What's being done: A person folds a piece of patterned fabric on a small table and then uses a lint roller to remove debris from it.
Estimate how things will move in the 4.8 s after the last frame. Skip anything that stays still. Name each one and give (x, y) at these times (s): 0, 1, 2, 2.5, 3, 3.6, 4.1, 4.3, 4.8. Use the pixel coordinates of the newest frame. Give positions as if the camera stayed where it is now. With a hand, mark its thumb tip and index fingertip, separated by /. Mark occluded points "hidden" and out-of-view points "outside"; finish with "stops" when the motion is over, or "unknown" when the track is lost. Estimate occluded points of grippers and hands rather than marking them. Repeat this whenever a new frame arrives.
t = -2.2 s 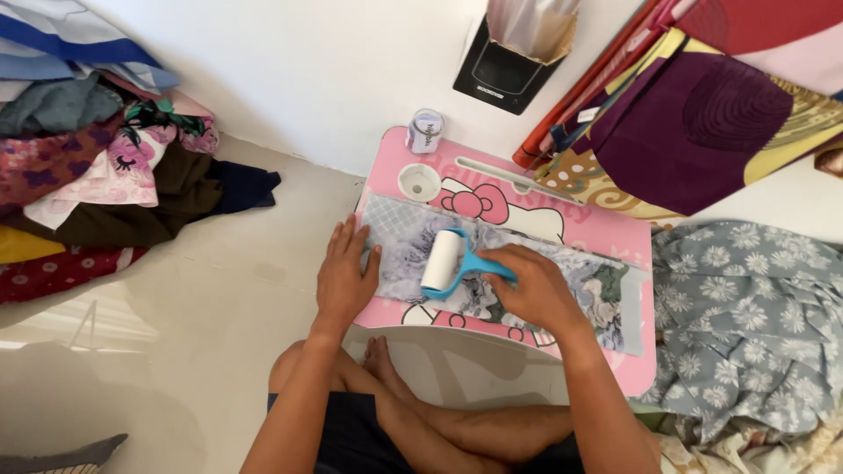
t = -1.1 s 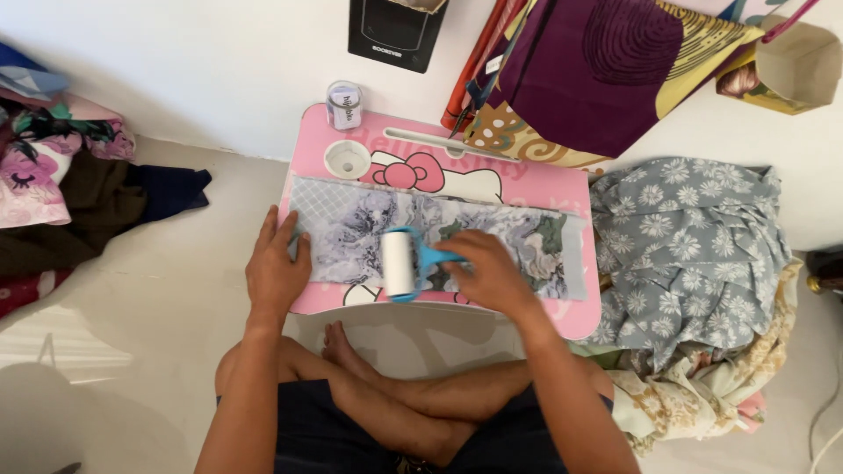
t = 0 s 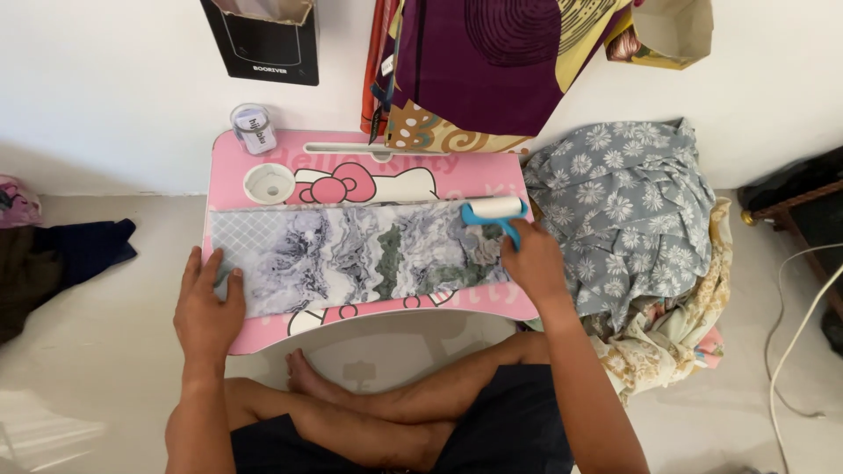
blue lint roller with white roll: (498, 215) (440, 235) (332, 208) (299, 239) (237, 217) (260, 272) (495, 251) (513, 266) (486, 199)
left hand: (236, 276)/(219, 254) (236, 277)/(219, 255) (232, 280)/(215, 257) (216, 273)/(207, 254) (187, 270)/(187, 250) (204, 279)/(204, 244) (232, 287)/(217, 248) (336, 294)/(324, 254) (444, 247)/(427, 211)
right hand: (508, 241)/(509, 225) (452, 264)/(452, 246) (350, 233)/(347, 215) (336, 253)/(320, 238) (278, 225)/(255, 207) (300, 264)/(281, 254) (530, 255)/(516, 242) (539, 291)/(532, 270) (496, 220)/(497, 206)

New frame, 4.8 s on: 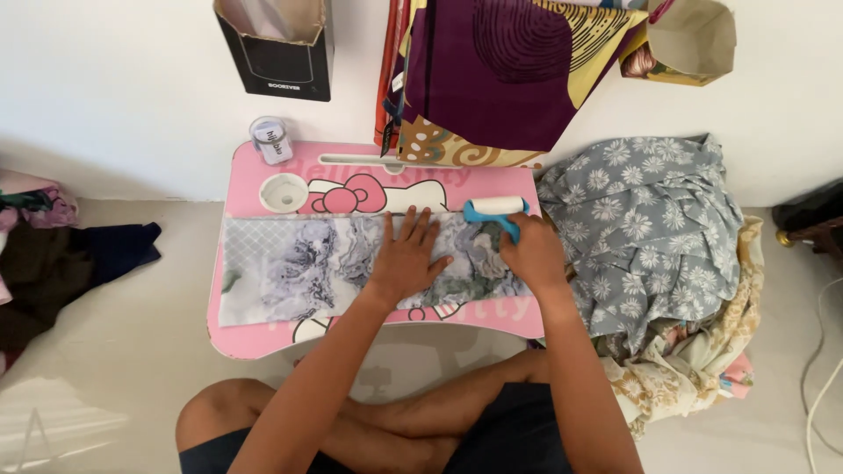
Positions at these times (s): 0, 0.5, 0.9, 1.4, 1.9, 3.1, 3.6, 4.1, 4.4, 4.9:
blue lint roller with white roll: (498, 212) (486, 242) (468, 212) (439, 234) (417, 232) (342, 251) (306, 251) (439, 263) (326, 290) (527, 289)
left hand: (452, 260)/(437, 223) (447, 261)/(431, 219) (447, 259)/(429, 216) (404, 255)/(382, 215) (369, 248)/(358, 210) (251, 271)/(219, 236) (248, 280)/(225, 249) (238, 277)/(219, 246) (233, 277)/(220, 247) (270, 278)/(231, 244)
right hand: (507, 234)/(508, 220) (495, 273)/(496, 251) (480, 235)/(478, 220) (447, 263)/(447, 244) (427, 261)/(427, 241) (378, 266)/(361, 251) (346, 246)/(324, 240) (479, 262)/(464, 253) (362, 283)/(343, 276) (561, 308)/(551, 292)

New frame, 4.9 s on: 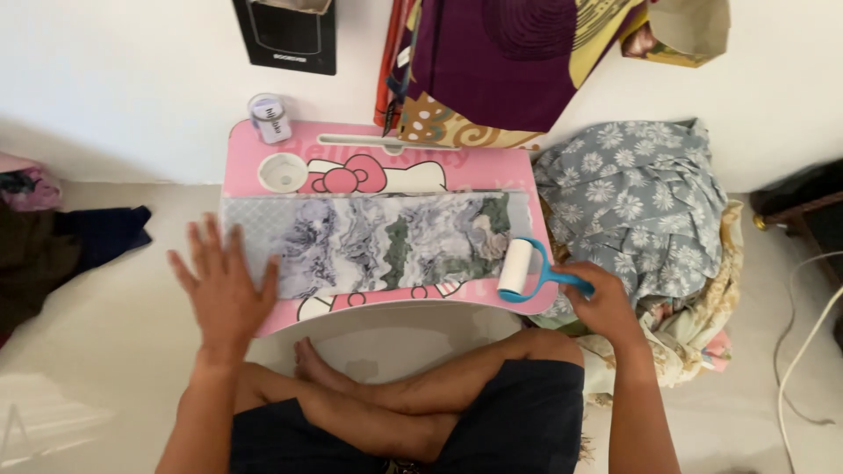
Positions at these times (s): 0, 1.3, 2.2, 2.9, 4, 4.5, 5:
blue lint roller with white roll: (528, 270) (473, 233) (425, 229) (373, 253) (304, 198) (263, 232) (222, 216)
left hand: (275, 260)/(236, 225) (437, 308)/(426, 250) (351, 264)/(328, 236) (301, 264)/(275, 240) (229, 265)/(220, 238) (204, 258)/(203, 239) (161, 263)/(192, 237)
right hand: (562, 289)/(552, 273) (482, 266)/(481, 248) (439, 260)/(436, 241) (383, 283)/(383, 264) (316, 219)/(317, 203) (302, 243)/(287, 233) (262, 224)/(244, 215)

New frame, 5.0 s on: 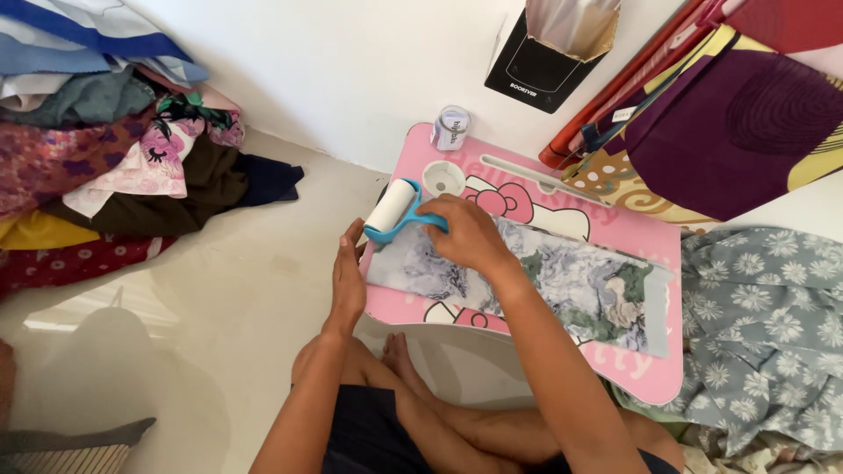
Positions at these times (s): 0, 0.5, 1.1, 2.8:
blue lint roller with white roll: (400, 212) (408, 260) (613, 308) outside
left hand: (340, 236)/(360, 219) (372, 244)/(368, 226) (371, 249)/(368, 228) (359, 283)/(346, 269)
right hand: (430, 230)/(418, 217) (444, 277)/(433, 264) (653, 327)/(641, 315) outside

